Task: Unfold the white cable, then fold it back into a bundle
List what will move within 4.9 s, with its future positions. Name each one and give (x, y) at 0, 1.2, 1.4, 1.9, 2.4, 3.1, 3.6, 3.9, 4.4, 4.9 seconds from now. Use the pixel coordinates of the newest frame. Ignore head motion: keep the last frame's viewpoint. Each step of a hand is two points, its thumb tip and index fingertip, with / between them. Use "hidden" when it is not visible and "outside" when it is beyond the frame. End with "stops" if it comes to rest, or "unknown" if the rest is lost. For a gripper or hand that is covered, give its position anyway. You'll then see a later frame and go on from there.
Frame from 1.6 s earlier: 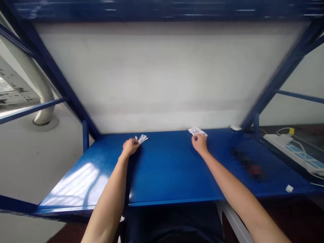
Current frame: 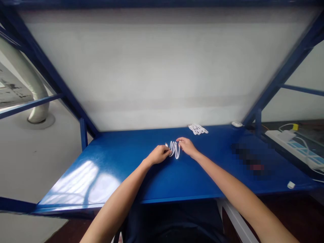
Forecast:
white cable: (174, 149) (171, 150) (171, 149) (158, 152) (154, 154) (166, 154) (166, 154) (166, 154) (165, 154) (167, 151)
left hand: (172, 151)/(168, 157) (152, 148)/(152, 148) (144, 146)/(143, 146) (106, 154)/(103, 157) (88, 157)/(84, 161) (127, 147)/(125, 151) (124, 149)/(122, 152) (122, 149)/(121, 152) (126, 149)/(125, 151) (157, 149)/(157, 149)
right hand: (180, 143)/(176, 142) (188, 148)/(192, 153) (196, 147)/(198, 150) (208, 143)/(210, 147) (216, 141)/(218, 144) (204, 142)/(206, 145) (206, 143)/(209, 146) (207, 143)/(209, 146) (200, 148)/(198, 146) (175, 153)/(173, 146)

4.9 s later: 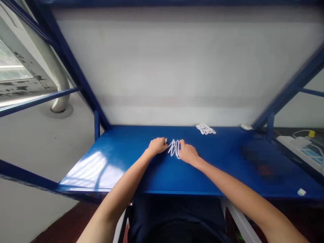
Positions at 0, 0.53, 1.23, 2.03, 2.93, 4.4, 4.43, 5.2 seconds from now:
left hand: (165, 145)/(164, 145) (170, 147)/(172, 147) (179, 150)/(174, 153) (176, 148)/(174, 150) (178, 148)/(178, 149) (176, 148)/(174, 152) (176, 148)/(173, 152) (175, 149)/(175, 147)
right hand: (182, 150)/(180, 143) (180, 148)/(178, 141) (180, 151)/(176, 154) (180, 148)/(178, 142) (179, 148)/(176, 150) stops

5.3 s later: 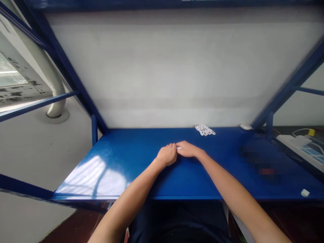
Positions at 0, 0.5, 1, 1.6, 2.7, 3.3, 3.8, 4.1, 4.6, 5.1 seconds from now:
white cable: (179, 148) (180, 150) (182, 152) (186, 153) (176, 140) (181, 148) (180, 147) (179, 143) (181, 148) (179, 147)
left hand: (175, 151)/(174, 150) (184, 155)/(178, 146) (180, 154)/(179, 155) (187, 147)/(188, 158) (176, 143)/(174, 150) (181, 152)/(178, 152) (176, 150)/(176, 151) (174, 148)/(174, 149) (178, 151)/(177, 153) (178, 151)/(178, 152)
right hand: (178, 150)/(177, 153) (178, 143)/(179, 150) (179, 142)/(180, 148) (180, 141)/(181, 146) (239, 137)/(239, 139) (177, 139)/(175, 142) (180, 143)/(178, 146) (180, 146)/(178, 147) (181, 148)/(180, 146) (181, 148)/(179, 148)

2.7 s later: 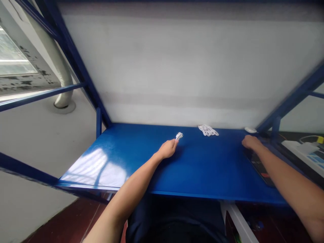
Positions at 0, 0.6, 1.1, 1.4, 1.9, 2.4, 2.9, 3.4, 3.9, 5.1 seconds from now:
white cable: (178, 138) (183, 146) (182, 146) (182, 142) (184, 147) (181, 145) (183, 143) (182, 143) (182, 142) (182, 140)
left hand: (178, 141)/(176, 148) (183, 150)/(179, 150) (178, 148)/(178, 149) (176, 146)/(175, 147) (180, 150)/(179, 151) (179, 149)/(180, 150) (183, 145)/(180, 152) (182, 145)/(179, 152) (181, 141)/(180, 148) (184, 141)/(181, 148)
right hand: (242, 140)/(243, 142) (180, 137)/(177, 139) (183, 141)/(181, 144) (182, 144)/(180, 145) (184, 147)/(183, 144) (184, 146)/(181, 147) (184, 146)/(180, 148) (185, 148)/(181, 146) (182, 144)/(182, 146) (184, 144)/(182, 146)

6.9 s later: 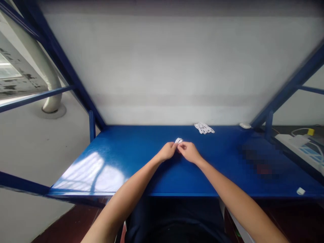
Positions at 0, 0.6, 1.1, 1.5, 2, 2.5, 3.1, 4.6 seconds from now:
right hand: (178, 146)/(178, 150) (177, 147)/(175, 150) (177, 145)/(178, 149) (179, 145)/(179, 147) (178, 147)/(176, 145) (177, 145)/(178, 148) (180, 145)/(178, 145) (182, 143)/(181, 143)

